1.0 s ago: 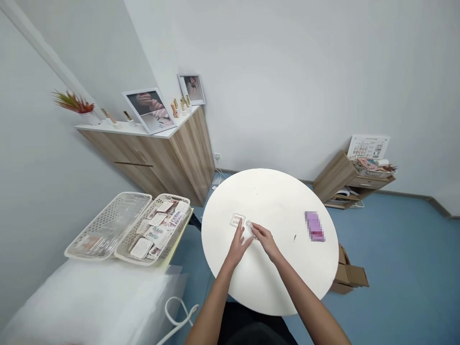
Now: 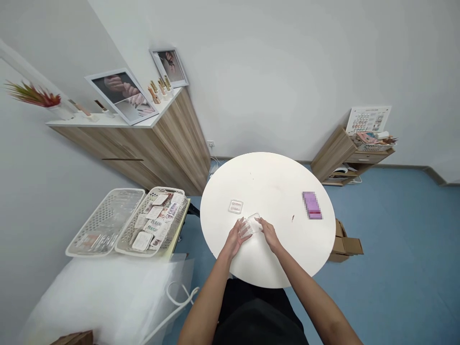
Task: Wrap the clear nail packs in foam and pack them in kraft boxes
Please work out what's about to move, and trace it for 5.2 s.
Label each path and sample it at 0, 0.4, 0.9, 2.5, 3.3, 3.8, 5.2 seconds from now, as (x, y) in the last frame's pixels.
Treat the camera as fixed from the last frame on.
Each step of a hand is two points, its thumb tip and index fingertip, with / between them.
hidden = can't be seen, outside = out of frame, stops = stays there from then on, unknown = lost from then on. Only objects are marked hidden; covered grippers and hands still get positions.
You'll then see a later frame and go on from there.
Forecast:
card of purple nails: hidden hidden hidden (166, 211) (242, 219) (245, 225) (255, 232)
left hand: (238, 220)/(244, 218) (239, 221)/(238, 220) (192, 237)/(195, 231) (162, 248)/(157, 241) (236, 237)/(233, 221) (241, 234)/(241, 219) (249, 246)/(253, 233)
right hand: (261, 219)/(255, 219) (263, 219)/(262, 222) (226, 215)/(225, 212) (163, 211)/(165, 209) (246, 215)/(248, 213) (250, 224)/(251, 222) (260, 243)/(255, 231)

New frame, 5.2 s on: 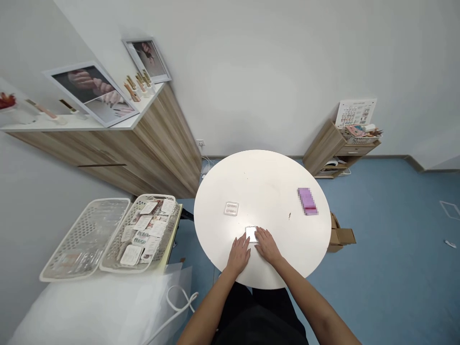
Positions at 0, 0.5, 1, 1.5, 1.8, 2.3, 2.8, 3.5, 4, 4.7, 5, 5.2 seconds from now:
clear case of pink nails: (231, 208) (231, 208) (231, 208) (231, 208) (231, 208) (231, 208) (231, 208) (231, 208) (231, 208) (231, 208) (242, 201) (239, 200)
clear hinged plastic case: (252, 234) (252, 209) (256, 200) stops
card of purple nails: (252, 234) (251, 210) (256, 200) stops
white foam sheet: hidden hidden hidden (105, 331) (105, 331) (94, 342) (153, 285) (236, 232) (233, 238) (227, 232) stops
left hand: (248, 249)/(251, 235) (235, 215)/(230, 204) (241, 217)/(233, 205) (153, 324)/(139, 315) (132, 344)/(125, 330) outside/(110, 344) (173, 296)/(179, 282) (238, 257)/(245, 250) (232, 265)/(236, 256) (237, 265)/(236, 251) (232, 262)/(235, 247) (228, 259)/(234, 248)
right hand: (258, 244)/(252, 232) (257, 215)/(253, 207) (255, 208)/(253, 200) (171, 288)/(161, 286) (146, 318)/(135, 319) (130, 311)/(115, 319) (193, 258)/(180, 264) (260, 228)/(251, 227) (256, 237)/(251, 238) (245, 212)/(240, 203) (247, 206)/(241, 197) (243, 206)/(238, 195)

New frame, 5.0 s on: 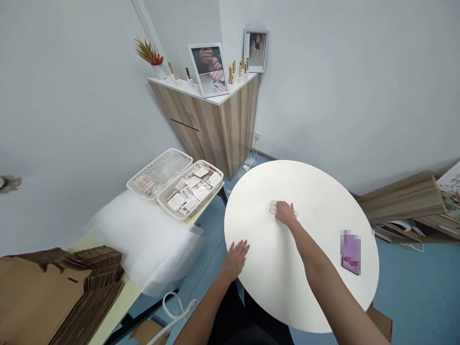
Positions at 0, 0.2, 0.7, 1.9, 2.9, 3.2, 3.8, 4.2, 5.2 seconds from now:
clear case of pink nails: (275, 207) (274, 205) (251, 239) (252, 236) (249, 231) (255, 230) (258, 230) (247, 231) hidden
left hand: (243, 257)/(251, 246) (241, 251)/(250, 246) (242, 256)/(247, 257) (242, 244)/(253, 236) (234, 225)/(236, 225) (248, 239)/(257, 228) (253, 245)/(257, 227) (236, 237)/(235, 225) (254, 244)/(261, 230)
right hand: (278, 215)/(276, 203) (275, 213)/(275, 200) (255, 247)/(251, 234) (260, 248)/(254, 238) (263, 230)/(258, 227) (261, 226)/(258, 223) (271, 236)/(271, 234) (259, 246)/(256, 230) (264, 246)/(258, 234)

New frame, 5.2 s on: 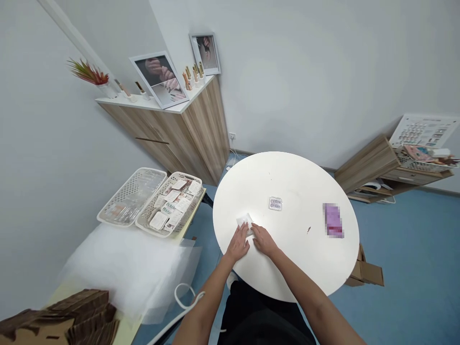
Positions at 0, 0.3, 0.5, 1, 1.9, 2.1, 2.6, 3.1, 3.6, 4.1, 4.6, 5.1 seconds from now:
white foam sheet: (245, 224) (245, 221) (245, 218) (243, 209) (247, 194) stops
white foam sheet: hidden hidden hidden hidden hidden hidden (141, 265) (141, 265) (122, 272) (209, 230) (264, 222) (254, 221)
left hand: (246, 240)/(250, 225) (245, 233)/(250, 221) (246, 219)/(248, 213) (241, 213)/(241, 206) (248, 209)/(247, 197) (223, 233)/(223, 222) (149, 303)/(146, 290) (144, 306)/(149, 301) (119, 306)/(127, 303) (220, 252)/(223, 248) (269, 258)/(275, 254) (253, 261)/(254, 247)
right hand: (257, 239)/(248, 229) (254, 231)/(246, 223) (251, 220)/(246, 213) (247, 211)/(244, 206) (269, 209)/(265, 202) (244, 216)/(239, 208) (182, 265)/(173, 262) (165, 280)/(157, 276) (155, 275)/(146, 274) (245, 224)/(232, 223) (299, 243)/(286, 235) (293, 232)/(285, 223)

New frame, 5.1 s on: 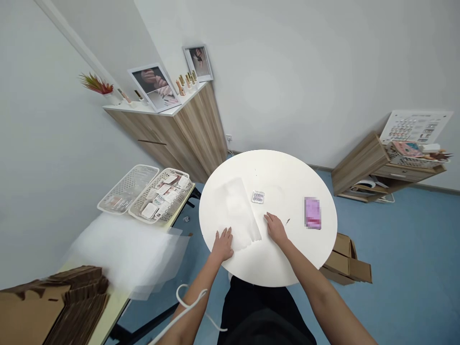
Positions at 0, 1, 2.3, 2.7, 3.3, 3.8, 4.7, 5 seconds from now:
clear hinged plastic case: (258, 197) (241, 213) (238, 236) (238, 236) (238, 235) (237, 232) (244, 238) (253, 236)
card of purple nails: (258, 197) (241, 213) (238, 236) (238, 236) (238, 235) hidden hidden hidden
white foam sheet: (236, 214) (229, 209) (234, 220) (233, 218) (232, 219) (234, 223) (241, 223) (248, 223)
left hand: (231, 250)/(234, 237) (232, 249)/(235, 237) (225, 240)/(227, 239) (234, 251)/(240, 238) (232, 241)/(237, 232) (232, 231)/(235, 227) (243, 244)/(245, 229) (249, 243)/(250, 229)
right hand: (271, 224)/(264, 216) (248, 219)/(242, 206) (252, 234)/(251, 236) (251, 232)/(249, 233) (243, 233)/(240, 233) (243, 230)/(241, 227) (246, 242)/(244, 230) (268, 233)/(272, 233)

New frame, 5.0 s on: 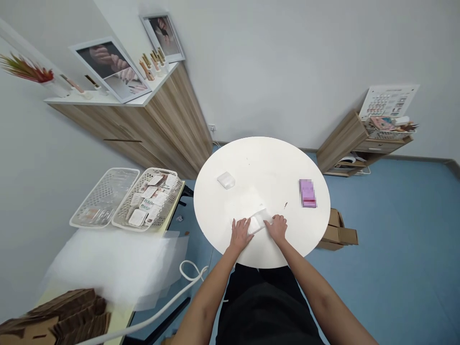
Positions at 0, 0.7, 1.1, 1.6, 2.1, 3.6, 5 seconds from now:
clear hinged plastic case: (254, 224) (243, 237) (242, 240) hidden hidden hidden hidden
white foam sheet: (248, 213) (238, 225) (236, 229) (237, 224) (239, 225) (238, 215) (242, 188)
left hand: (252, 232)/(252, 218) (231, 242)/(222, 239) (238, 248)/(233, 252) (242, 237)/(239, 238) (242, 235)/(242, 239) (240, 235)/(240, 221) (241, 203)/(244, 190)
right hand: (268, 219)/(272, 218) (256, 242)/(249, 234) (256, 247)/(249, 240) (255, 249)/(248, 240) (255, 249)/(247, 240) (238, 219)/(237, 214) (251, 197)/(244, 191)

